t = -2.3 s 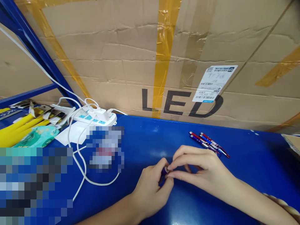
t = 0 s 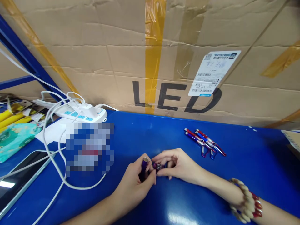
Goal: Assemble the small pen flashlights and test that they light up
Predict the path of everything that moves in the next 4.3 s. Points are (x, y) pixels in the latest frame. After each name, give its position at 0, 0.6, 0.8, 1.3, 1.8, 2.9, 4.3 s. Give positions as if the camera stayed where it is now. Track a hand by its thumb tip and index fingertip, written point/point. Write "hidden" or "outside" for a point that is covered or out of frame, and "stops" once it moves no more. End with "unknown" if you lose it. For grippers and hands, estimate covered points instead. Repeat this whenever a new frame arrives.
purple pen flashlight: (143, 169) (144, 169) (144, 169) (138, 163) (136, 160) (142, 165) (141, 169)
purple carabiner clip: (158, 167) (157, 170) (157, 168) (154, 162) (155, 159) (158, 166) (156, 157)
silver flashlight end cap: hidden hidden hidden hidden hidden (155, 171) (157, 162)
left hand: (157, 168)/(149, 174) (160, 168)/(150, 174) (158, 167)/(149, 174) (155, 161)/(150, 165) (156, 161)/(146, 162) (163, 170)/(150, 168) (153, 166)/(147, 168)
right hand: (156, 175)/(150, 162) (158, 182)/(152, 171) (158, 180)/(149, 166) (160, 167)/(151, 158) (160, 163)/(155, 159) (159, 164)/(154, 160) (159, 158)/(154, 157)

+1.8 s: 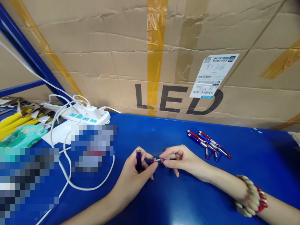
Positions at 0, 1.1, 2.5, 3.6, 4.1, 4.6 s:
purple pen flashlight: (139, 161) (145, 165) (144, 169) (143, 166) stops
purple carabiner clip: (157, 160) (161, 167) (159, 157) (157, 156) (159, 162) (159, 164)
silver flashlight end cap: hidden (158, 171) (160, 162) (158, 162) (159, 166) hidden
left hand: (159, 161)/(149, 163) (166, 171)/(153, 168) (156, 166)/(150, 169) (156, 164)/(153, 166) (156, 165)/(153, 168) (157, 165)/(153, 164)
right hand: (163, 164)/(158, 159) (162, 164)/(157, 161) (162, 158)/(157, 157) (161, 162)/(153, 154) (161, 168)/(159, 166) (161, 166)/(158, 166)

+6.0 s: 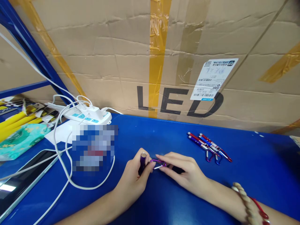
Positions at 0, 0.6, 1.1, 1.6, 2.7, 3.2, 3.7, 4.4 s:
purple pen flashlight: (142, 163) (145, 168) (143, 167) (141, 165) (149, 171) (152, 167) (155, 175) (155, 174)
purple carabiner clip: (159, 164) (158, 169) (160, 162) (163, 148) (162, 153) stops
silver flashlight end cap: hidden hidden (158, 166) (159, 172) (166, 160) (163, 166) (165, 174) (164, 172)
left hand: (152, 159)/(146, 166) (154, 166)/(148, 172) (155, 166)/(151, 169) (163, 173)/(144, 166) (160, 171)/(157, 178) (155, 168)/(161, 170) (159, 175)/(165, 182) (160, 174)/(170, 176)
right hand: (163, 171)/(155, 158) (160, 174)/(155, 171) (164, 165)/(158, 164) (165, 152)/(159, 145) (165, 160)/(164, 161) (164, 169)/(165, 168) (164, 181)/(167, 174) (164, 178)/(169, 175)

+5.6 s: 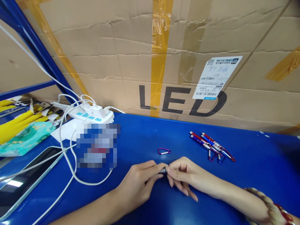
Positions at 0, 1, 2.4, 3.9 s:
purple pen flashlight: (158, 173) (159, 179) (158, 174) (146, 163)
purple carabiner clip: (164, 151) (164, 151) (164, 151) (160, 165)
silver flashlight end cap: (165, 170) (170, 178) (165, 170) (148, 154)
left hand: (162, 171)/(171, 177) (169, 176)/(174, 187) (163, 171)/(170, 171) (157, 158)/(151, 166)
right hand: (166, 170)/(171, 187) (170, 180)/(172, 182) (164, 175)/(173, 178) (163, 171)/(156, 160)

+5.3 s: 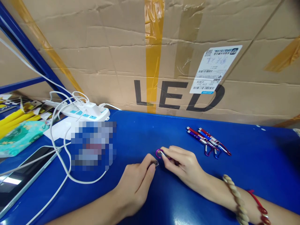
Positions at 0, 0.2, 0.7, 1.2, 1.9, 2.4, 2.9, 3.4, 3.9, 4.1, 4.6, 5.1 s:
purple pen flashlight: (152, 164) (152, 165) (148, 159) (145, 152) (136, 153) (140, 156) (141, 157) (155, 167) (158, 172) (159, 173) (159, 171) (160, 174)
purple carabiner clip: (160, 154) (161, 157) (158, 154) (158, 154) (148, 140) (153, 142) (153, 143) (173, 167) (177, 169) (179, 172) (177, 171) (177, 170)
silver flashlight end cap: (156, 163) (156, 163) (152, 156) (151, 151) (141, 144) (147, 147) (147, 149) (166, 168) (170, 172) stops
bunch of red and blue pen flashlights: (208, 141) (208, 141) (208, 141) (208, 141) (201, 138) (212, 143) (207, 143) (197, 138) (198, 139) (195, 138) (210, 144) (199, 139)
left hand: (153, 163)/(155, 173) (154, 164)/(155, 176) (151, 156)/(153, 165) (145, 153)/(153, 149) (139, 151)/(146, 144) (145, 153)/(148, 147) (147, 155)/(148, 149) (154, 166)/(159, 166) (157, 172)/(162, 171) (156, 173)/(162, 171) (157, 169)/(160, 171) (157, 174)/(156, 178)
right hand: (163, 155)/(159, 159) (164, 160)/(157, 159) (161, 161)/(153, 153) (165, 154)/(155, 145) (206, 146)/(200, 140) (200, 144)/(197, 143) (198, 142)/(199, 145) (189, 140)/(191, 128) (195, 132)/(194, 128) (182, 133)/(181, 123) (167, 153)/(162, 141) (194, 143)/(194, 125)

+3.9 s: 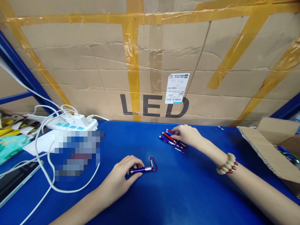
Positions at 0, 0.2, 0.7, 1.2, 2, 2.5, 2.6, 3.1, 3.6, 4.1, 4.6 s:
purple pen flashlight: (140, 170) (141, 171) (141, 169) (142, 172) (143, 173) (133, 164) (137, 165) (155, 151) stops
purple carabiner clip: (154, 164) (156, 166) (155, 165) (154, 165) (158, 173) hidden hidden hidden hidden hidden hidden
bunch of red and blue pen flashlights: (174, 140) (170, 139) (177, 141) (175, 140) (110, 151) (116, 146) stops
left hand: (139, 170)/(143, 169) (139, 171)/(144, 169) (139, 167)/(141, 169) (140, 173)/(138, 175) (141, 177)/(142, 172) (135, 163)/(136, 166) (137, 166)/(138, 163) (144, 162)/(145, 156) (138, 144)/(144, 143) (139, 145)/(145, 147) (138, 144)/(146, 147)
right hand: (172, 135)/(172, 132) (161, 136)/(161, 129) (147, 152)/(144, 143) (172, 144)/(172, 129) (115, 153)/(104, 150) (133, 162)/(132, 171) (136, 166)/(134, 173) (150, 151)/(144, 150) (148, 153)/(144, 151) (149, 151)/(145, 151) (148, 154)/(145, 154)

